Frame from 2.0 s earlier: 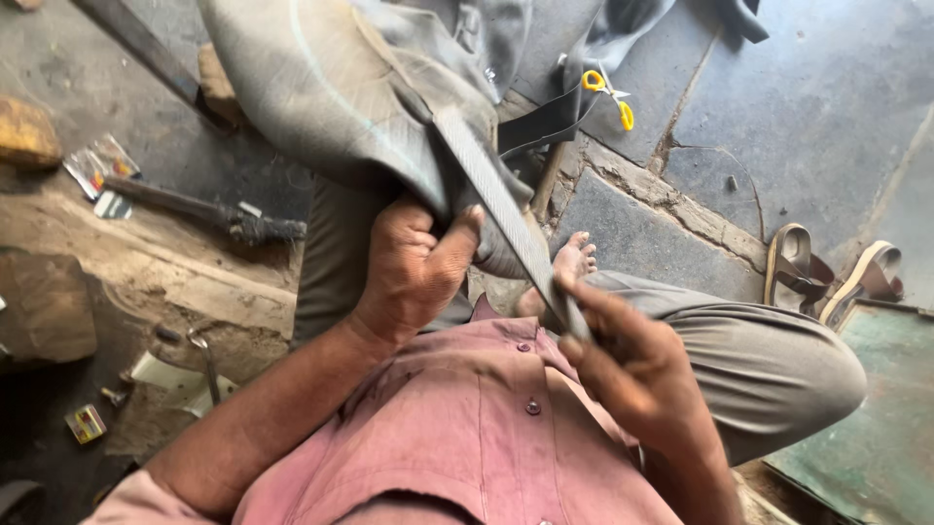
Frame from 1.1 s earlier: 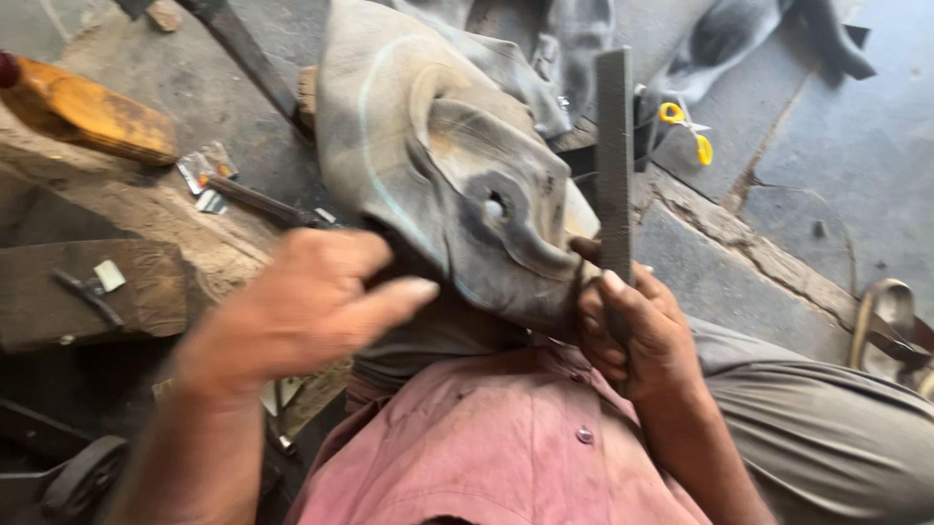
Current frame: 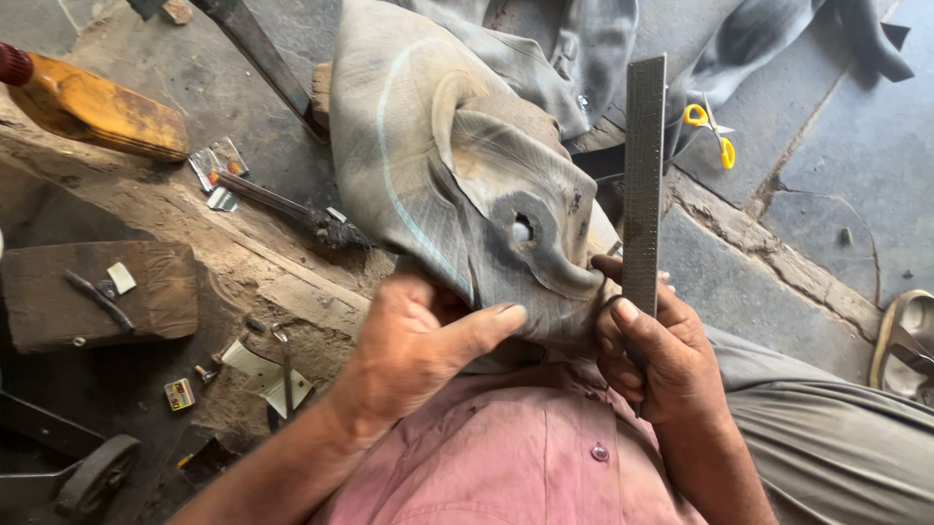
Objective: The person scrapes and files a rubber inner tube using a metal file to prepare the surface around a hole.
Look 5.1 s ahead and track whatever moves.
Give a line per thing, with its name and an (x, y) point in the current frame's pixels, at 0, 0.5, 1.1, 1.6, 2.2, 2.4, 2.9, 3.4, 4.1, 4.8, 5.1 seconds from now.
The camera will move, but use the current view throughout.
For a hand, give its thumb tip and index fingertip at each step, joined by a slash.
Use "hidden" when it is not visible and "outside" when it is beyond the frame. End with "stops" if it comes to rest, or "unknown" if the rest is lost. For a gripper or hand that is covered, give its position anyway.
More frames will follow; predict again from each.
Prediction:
grey rubber inner tube with a hole: (470, 197) (471, 193) (458, 189) (449, 181) (448, 187) (443, 180) (432, 184) (428, 179) (448, 165) (456, 172) (456, 163)
flat metal file: (642, 211) (726, 224) (578, 294) (562, 246) (581, 251) (562, 271) (536, 228) (528, 210) (601, 313) (561, 205) (583, 284)
left hand: (514, 309)/(517, 290) (525, 282)/(523, 252) (520, 284)/(533, 263) (524, 278)/(529, 268) (521, 277)/(518, 258) (532, 273)/(535, 272) (524, 275)/(531, 266) (520, 275)/(528, 266) (530, 263)/(534, 255) (537, 270)/(542, 259) (549, 274)/(544, 280)
right hand: (628, 307)/(602, 264) (667, 368)/(690, 299) (616, 441)/(630, 359) (606, 395)/(614, 322) (631, 403)/(637, 325) (599, 415)/(606, 339) (582, 371)/(593, 305) (575, 356)/(584, 286) (638, 458)/(642, 376) (598, 344)/(606, 280) (620, 428)/(629, 351)

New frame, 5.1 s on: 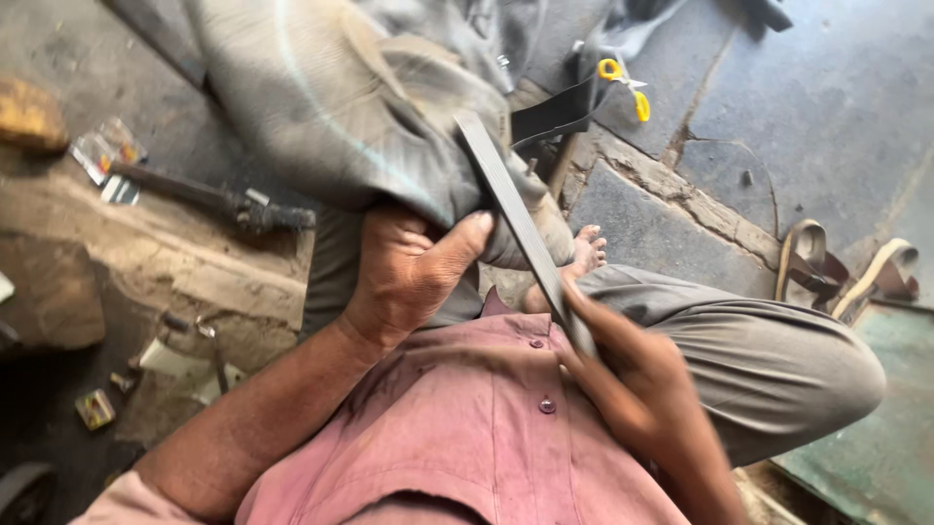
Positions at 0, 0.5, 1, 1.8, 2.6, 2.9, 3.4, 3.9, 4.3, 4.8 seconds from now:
grey rubber inner tube with a hole: (382, 120) (387, 121) (398, 118) (394, 124) (402, 126) (399, 140) (388, 173) (384, 148) (399, 146) (390, 141)
flat metal file: (522, 233) (514, 190) (510, 150) (509, 206) (541, 251) (494, 116) (505, 143) (514, 125) (484, 143) (500, 162)
left hand: (489, 223)/(485, 230) (486, 217)/(488, 206) (483, 221)/(488, 200) (489, 229)/(459, 258) (475, 248)/(464, 273) (479, 233)/(478, 226) (450, 237)/(452, 217) (464, 233)/(464, 213) (470, 236)/(471, 218) (461, 233)/(460, 208)
right hand: (572, 361)/(571, 289) (557, 321)/(562, 261) (556, 289)/(563, 229) (553, 342)/(556, 273) (584, 367)/(583, 293) (532, 233)/(533, 165) (561, 252)/(528, 211) (563, 267)/(560, 204) (538, 269)/(534, 202) (575, 286)/(562, 224)

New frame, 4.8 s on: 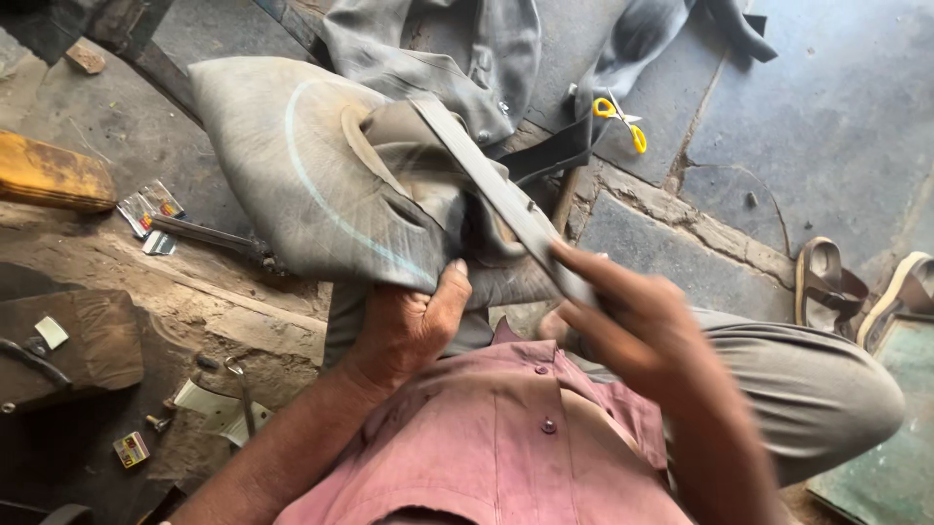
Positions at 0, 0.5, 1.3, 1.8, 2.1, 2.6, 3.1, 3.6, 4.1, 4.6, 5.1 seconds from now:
grey rubber inner tube with a hole: (394, 182) (387, 177) (384, 186) (380, 172) (378, 175) (374, 176) (365, 168) (371, 174) (408, 167) (397, 167) (386, 193)
flat metal file: (499, 197) (535, 223) (501, 193) (532, 215) (497, 191) (512, 201) (535, 216) (552, 271) (577, 161) (590, 109) (566, 125)
left hand: (462, 266)/(461, 242) (462, 268)/(462, 241) (454, 272)/(459, 248) (457, 262)/(461, 240) (463, 260)/(471, 235) (465, 253)/(466, 228) (470, 246)/(469, 227) (474, 253)/(479, 230) (452, 380)/(458, 334) (441, 302)/(434, 191) (443, 307)/(414, 185)
right hand: (574, 315)/(561, 254) (582, 316)/(570, 253) (564, 307)/(556, 250) (595, 333)/(589, 274) (552, 302)/(543, 249) (563, 317)/(556, 257) (589, 342)/(589, 274) (596, 387)/(593, 315) (567, 253)/(553, 215) (534, 214)/(544, 189) (526, 213)/(538, 189)

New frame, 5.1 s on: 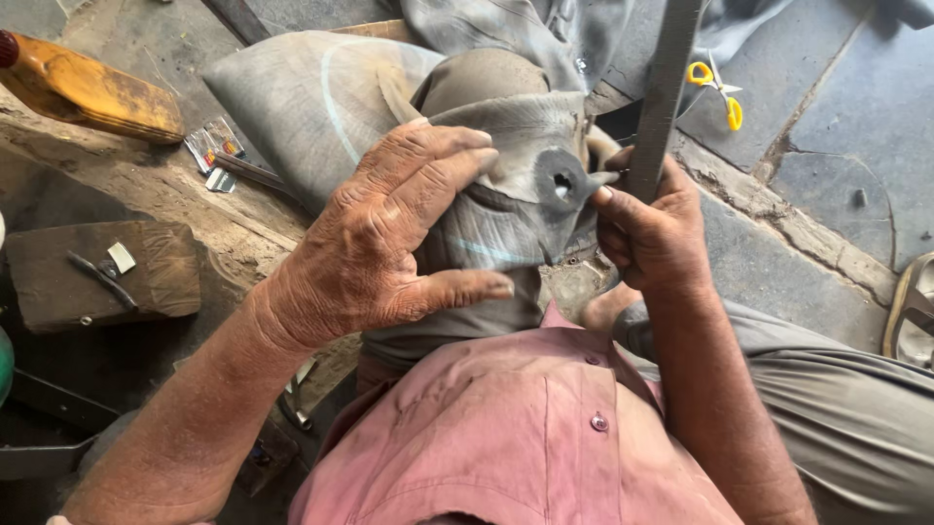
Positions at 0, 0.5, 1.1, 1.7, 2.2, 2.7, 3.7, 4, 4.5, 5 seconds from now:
grey rubber inner tube with a hole: (452, 160) (449, 142) (456, 159) (449, 159) (455, 140) (435, 138) (422, 137) (425, 148) (424, 146) (428, 133)
flat metal file: (664, 95) (665, 100) (663, 108) (620, 128) (581, 163) (569, 163) (591, 234) (543, 151) (580, 166) (605, 232)
left hand: (505, 293)/(487, 155) (523, 244)/(526, 143) (541, 316)/(526, 290) (536, 233)/(531, 207) (527, 235)/(530, 229) (520, 238)/(523, 217) (515, 234)/(521, 218) (510, 242)/(513, 225) (497, 243)/(504, 224) (506, 238)/(512, 222)
right hand: (603, 194)/(618, 168) (603, 194)/(617, 165) (608, 204)/(620, 184) (584, 263)/(590, 247) (614, 319)/(633, 243) (624, 312)/(622, 249) (656, 372)/(647, 298) (604, 286)/(598, 228) (647, 305)/(639, 246) (671, 361)/(659, 295)

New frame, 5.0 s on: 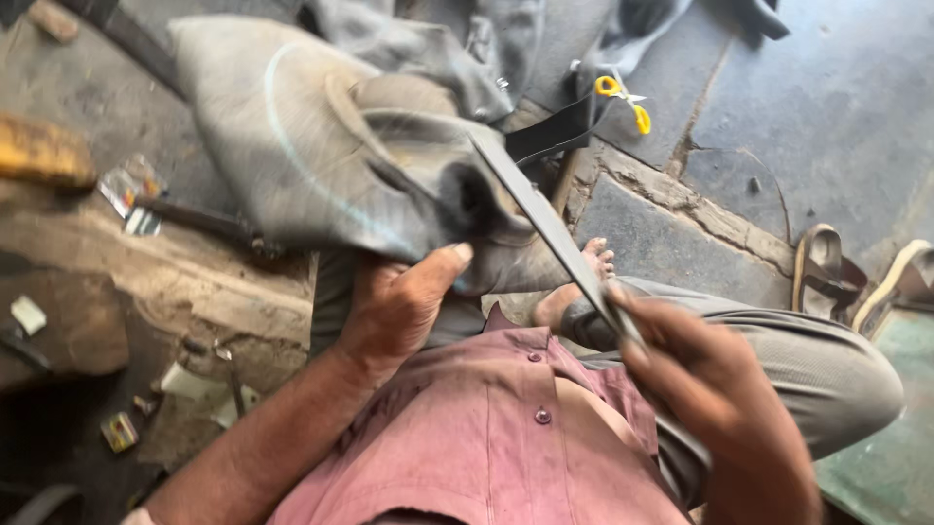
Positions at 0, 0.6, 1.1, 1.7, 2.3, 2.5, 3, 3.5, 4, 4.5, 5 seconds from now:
grey rubber inner tube with a hole: (379, 153) (389, 151) (386, 149) (381, 159) (397, 154) (402, 175) (399, 187) (417, 157) (657, 154) (637, 301) (599, 143)
flat metal file: (555, 236) (523, 212) (501, 160) (542, 212) (544, 279) (497, 163) (512, 186) (793, 168) outside (920, 216) (680, 119)
left hand: (463, 249)/(468, 233) (480, 243)/(486, 213) (487, 238)/(493, 220) (491, 239)/(491, 217) (506, 258)/(493, 272) (505, 257)/(500, 259) (486, 273)/(487, 269) (419, 219)/(426, 282) outside (822, 218)/(653, 234) (630, 87)/(656, 36)
right hand: (623, 350)/(607, 291) (576, 331)/(574, 275) (550, 280)/(550, 223) (600, 342)/(595, 281) (603, 377)/(593, 316) (554, 283)/(547, 232) (574, 297)/(566, 244) (732, 341)/(665, 268) outside (830, 239)/(822, 185) (649, 167)/(610, 150)

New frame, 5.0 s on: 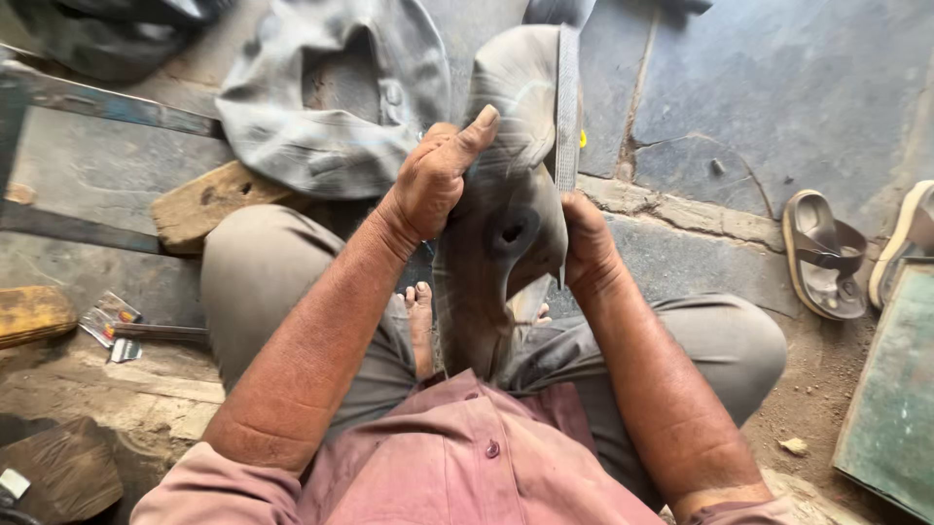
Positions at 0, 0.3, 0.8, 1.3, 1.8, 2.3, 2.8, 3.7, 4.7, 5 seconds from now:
grey rubber inner tube with a hole: (504, 190) (512, 159) (502, 113) (509, 114) (429, 145) (351, 247) (367, 211) (365, 196) (347, 198) (346, 199)
flat metal file: (566, 153) (579, 141) (563, 91) (587, 63) (488, 47) (342, 110) (452, 169) (498, 166) (462, 239) (454, 194)
left hand: (492, 146)/(501, 108) (461, 64)/(501, 84) (483, 83)/(429, 107) (482, 119)/(450, 160) (422, 206)/(425, 198) (335, 262)/(363, 238) (397, 253)/(381, 223) (431, 238)/(436, 225) (434, 241)/(438, 232) (429, 238)/(413, 221)
right hand: (557, 195)/(526, 192) (555, 184)/(518, 185) (543, 127)/(516, 129) (533, 126)/(520, 120) (461, 115)/(457, 117) (380, 147)/(377, 127) (480, 245)/(479, 202) (500, 249)/(498, 255) (537, 311)/(517, 261) (528, 270)/(512, 226)

